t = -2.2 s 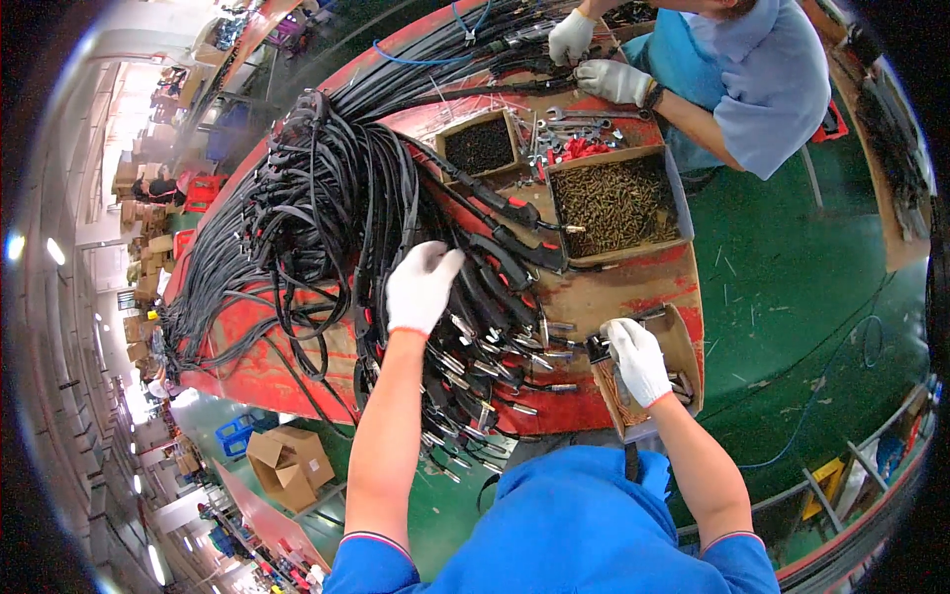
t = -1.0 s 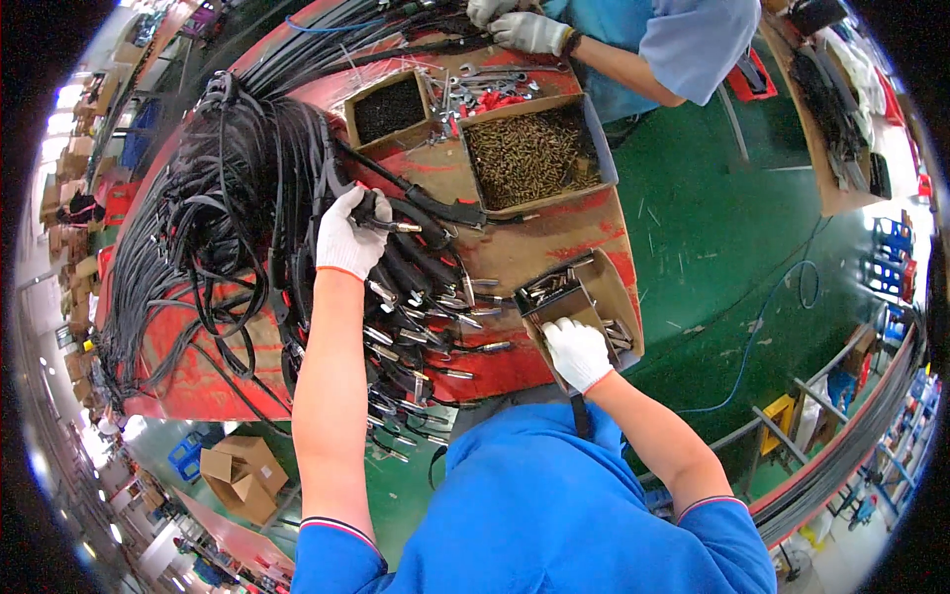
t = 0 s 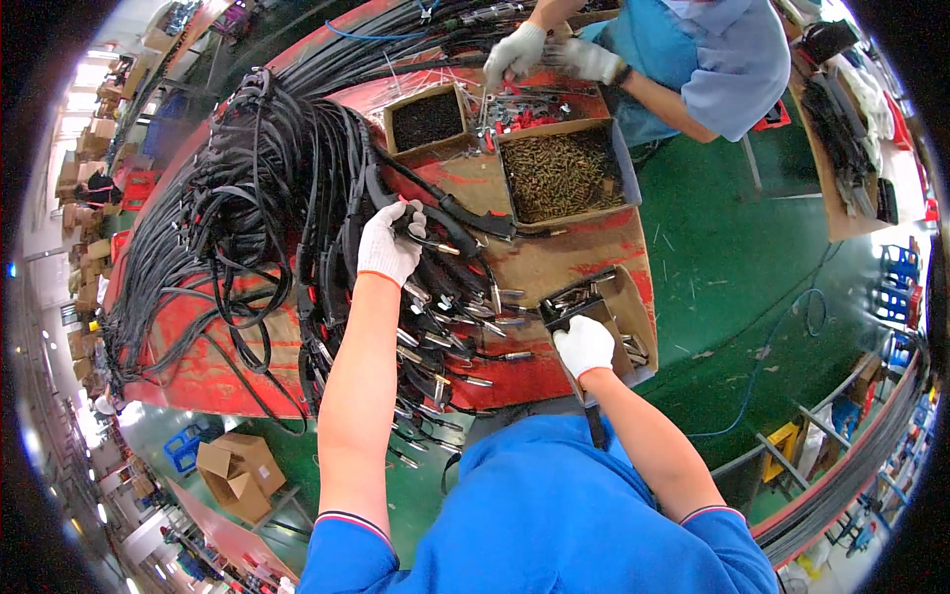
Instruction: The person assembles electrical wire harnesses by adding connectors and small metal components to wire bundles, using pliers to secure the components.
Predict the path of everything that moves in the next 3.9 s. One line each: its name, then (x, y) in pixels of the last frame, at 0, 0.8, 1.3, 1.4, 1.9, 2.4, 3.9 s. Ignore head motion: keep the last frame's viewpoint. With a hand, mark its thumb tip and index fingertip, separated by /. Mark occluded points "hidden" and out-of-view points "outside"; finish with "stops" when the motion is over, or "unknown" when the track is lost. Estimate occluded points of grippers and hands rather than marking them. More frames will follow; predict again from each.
small copper contact tip: hidden hidden (508, 267) (502, 260) (480, 248) stops
right hand: (562, 332)/(574, 334) (575, 337)/(584, 340) (518, 277)/(517, 267) (511, 266)/(510, 255) (489, 250)/(492, 234) (490, 251)/(493, 237) (487, 244)/(495, 263)

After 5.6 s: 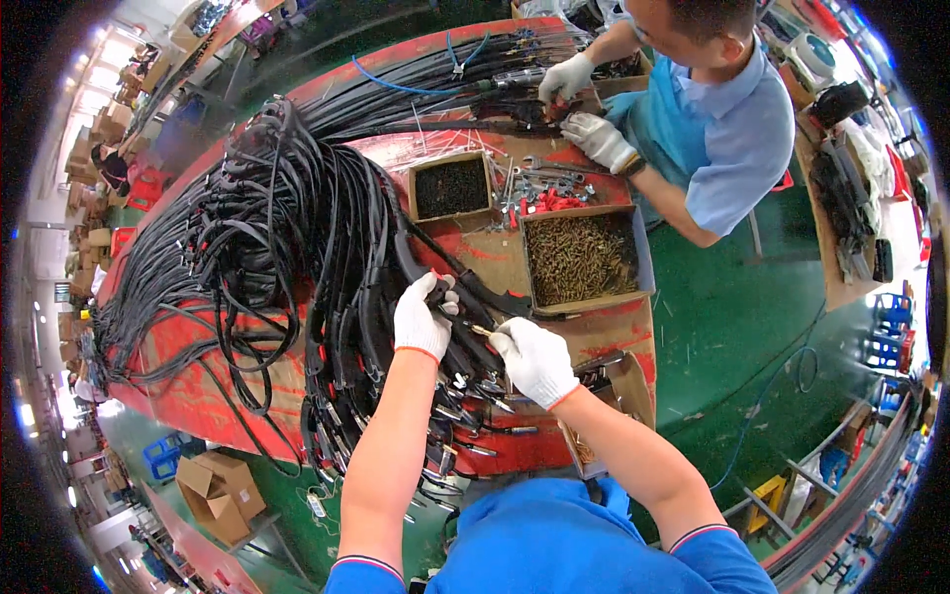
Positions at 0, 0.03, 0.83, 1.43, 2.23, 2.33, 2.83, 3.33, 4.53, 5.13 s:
black welding torch with cable: (433, 293) (434, 292) (431, 296) (432, 296) (432, 295) (434, 295) (434, 293) (433, 296) (406, 294) (413, 284)
small copper contact tip: (491, 336) (492, 334) (488, 337) (487, 338) (490, 339) (490, 340) (488, 339) (497, 344) (462, 343) (478, 331)
small flat metal wrench: (508, 380) (508, 380) hidden hidden hidden hidden (507, 379) hidden (582, 431) (582, 431)
left hand: (432, 273)/(440, 276) (432, 274)/(441, 276) (430, 277)/(439, 277) (429, 276)/(439, 279) (430, 274)/(440, 277) (430, 276)/(440, 278) (432, 274)/(437, 276) (431, 276)/(439, 278) (401, 278)/(413, 278) (395, 268)/(425, 263)
right hand: (500, 335)/(508, 337) (499, 335)/(508, 337) (494, 341)/(503, 338) (493, 340)/(504, 336) (496, 348)/(510, 345) (499, 345)/(511, 348) (495, 341)/(499, 345) (567, 348)/(560, 365) (635, 421)/(635, 407) (563, 359)/(554, 350)

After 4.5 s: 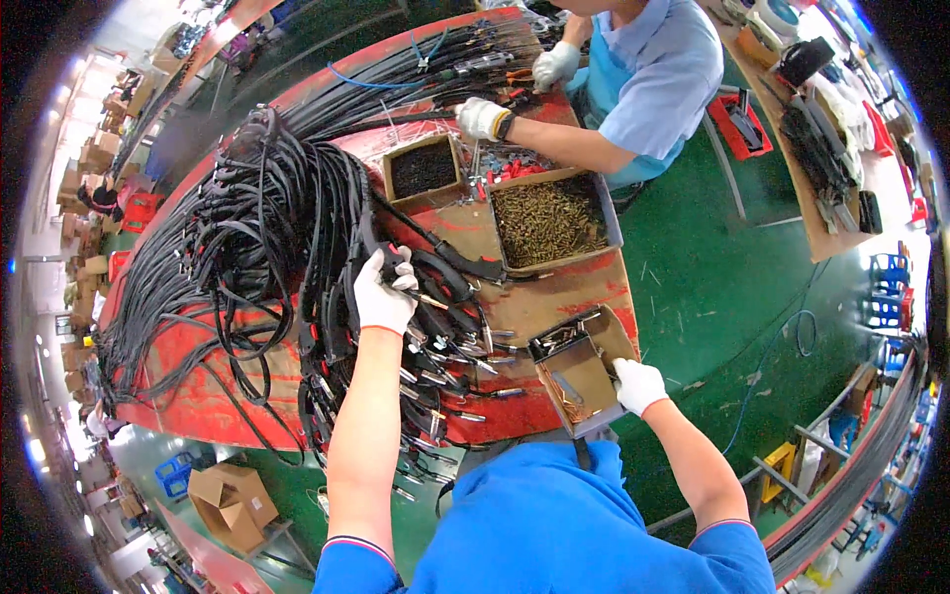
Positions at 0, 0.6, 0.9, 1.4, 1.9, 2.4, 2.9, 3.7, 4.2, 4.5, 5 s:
black welding torch with cable: (387, 264) (390, 254) (402, 254) (402, 250) (401, 255) (401, 259) (403, 260) (403, 260) (414, 267) (412, 263) hidden
small copper contact tip: (442, 307) (456, 293) (474, 293) (479, 289) (477, 294) (476, 295) hidden hidden hidden hidden hidden
silver tubular nozzle: hidden (517, 311) (502, 299) (506, 298) (494, 298) (473, 292) (464, 292) (471, 295) (460, 306) (467, 309) hidden
left hand: (382, 249)/(393, 249) (376, 241)/(403, 233) (391, 236)/(412, 236) (395, 235)/(415, 233) (399, 236)/(414, 236) (403, 239)/(410, 239) (414, 243)/(416, 242) (417, 245)/(416, 246) (420, 250)/(426, 255) (433, 274)/(417, 266) (484, 259)/(473, 256)
right hand: (624, 380)/(623, 366) (534, 308)/(527, 303) (516, 300)/(515, 293) (507, 299)/(507, 289) (494, 309)/(498, 294) (472, 300)/(479, 287) (466, 300)/(474, 291) (472, 305)/(484, 296) (465, 294)/(475, 318) (547, 336)/(541, 329) (639, 353)/(624, 356)

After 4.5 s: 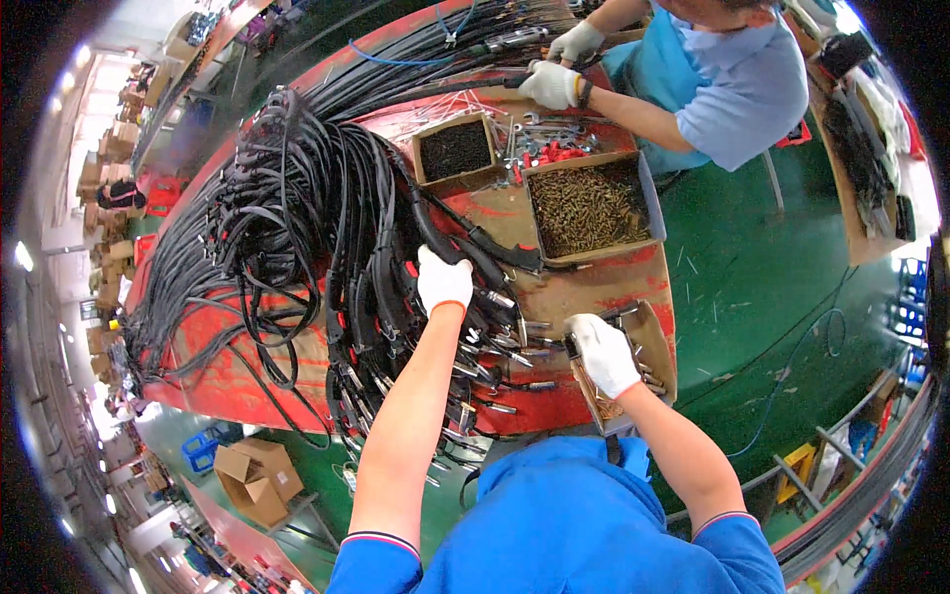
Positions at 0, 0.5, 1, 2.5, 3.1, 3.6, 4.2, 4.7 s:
black welding torch with cable: (445, 252) hidden hidden (474, 251) stops
black welding torch with cable: (502, 252) (497, 248) (501, 250) (473, 300) (485, 307) stops
silver tubular nozzle: (502, 300) hidden hidden (525, 276) stops
left hand: (467, 262)/(450, 253) (520, 246)/(509, 242) (520, 274)/(507, 248) (487, 306)/(505, 274) (502, 315)/(500, 300) (511, 313)/(505, 298) (513, 317)/(508, 303) (515, 317)/(509, 305)
right hand: (584, 332)/(578, 324) (675, 353)/(660, 354) (684, 364)/(672, 362) (596, 379)/(597, 378) (597, 371)/(599, 371) (606, 366)/(605, 344) (574, 329)/(573, 323) (569, 324)/(568, 318)

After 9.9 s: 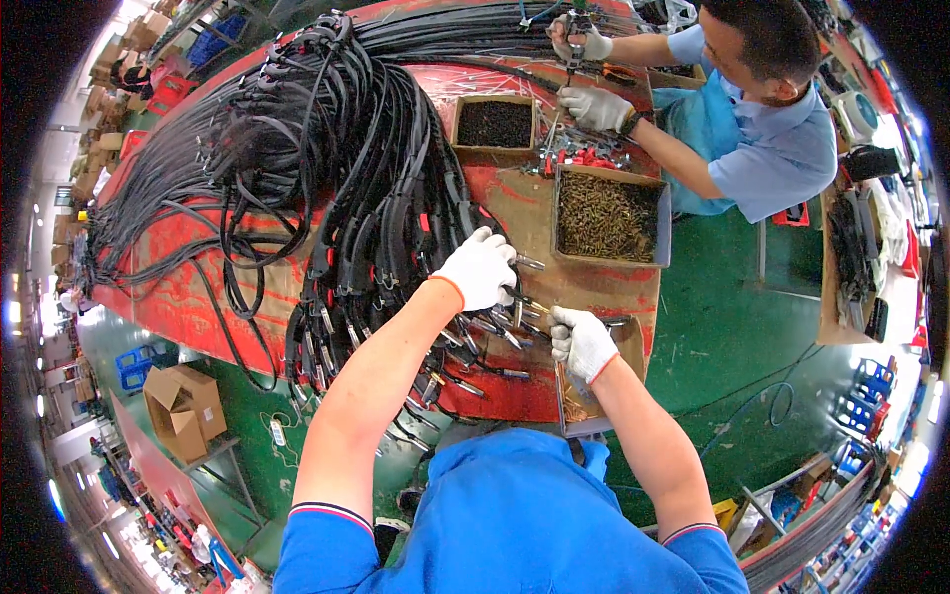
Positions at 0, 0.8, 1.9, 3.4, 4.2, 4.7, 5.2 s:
black welding torch with cable: (488, 279) (490, 278) (501, 253) (488, 254) (481, 249) (488, 250) (490, 256)
small flat metal wrench: hidden hidden (581, 315) (577, 384) stops
silver tubular nozzle: hidden hidden hidden hidden hidden (651, 342) (579, 322)
left hand: (509, 301)/(508, 289) (512, 300)/(511, 287) (492, 242)/(508, 249) (487, 240)/(500, 239) (467, 235)/(496, 240) (481, 237)/(498, 238) (484, 237)/(499, 239)
right hand: (560, 309)/(558, 322) (561, 311)/(565, 311) (575, 299)/(576, 312) (656, 356)/(656, 352) (614, 353)/(618, 354) (647, 343)/(648, 340) (584, 331)/(583, 313)

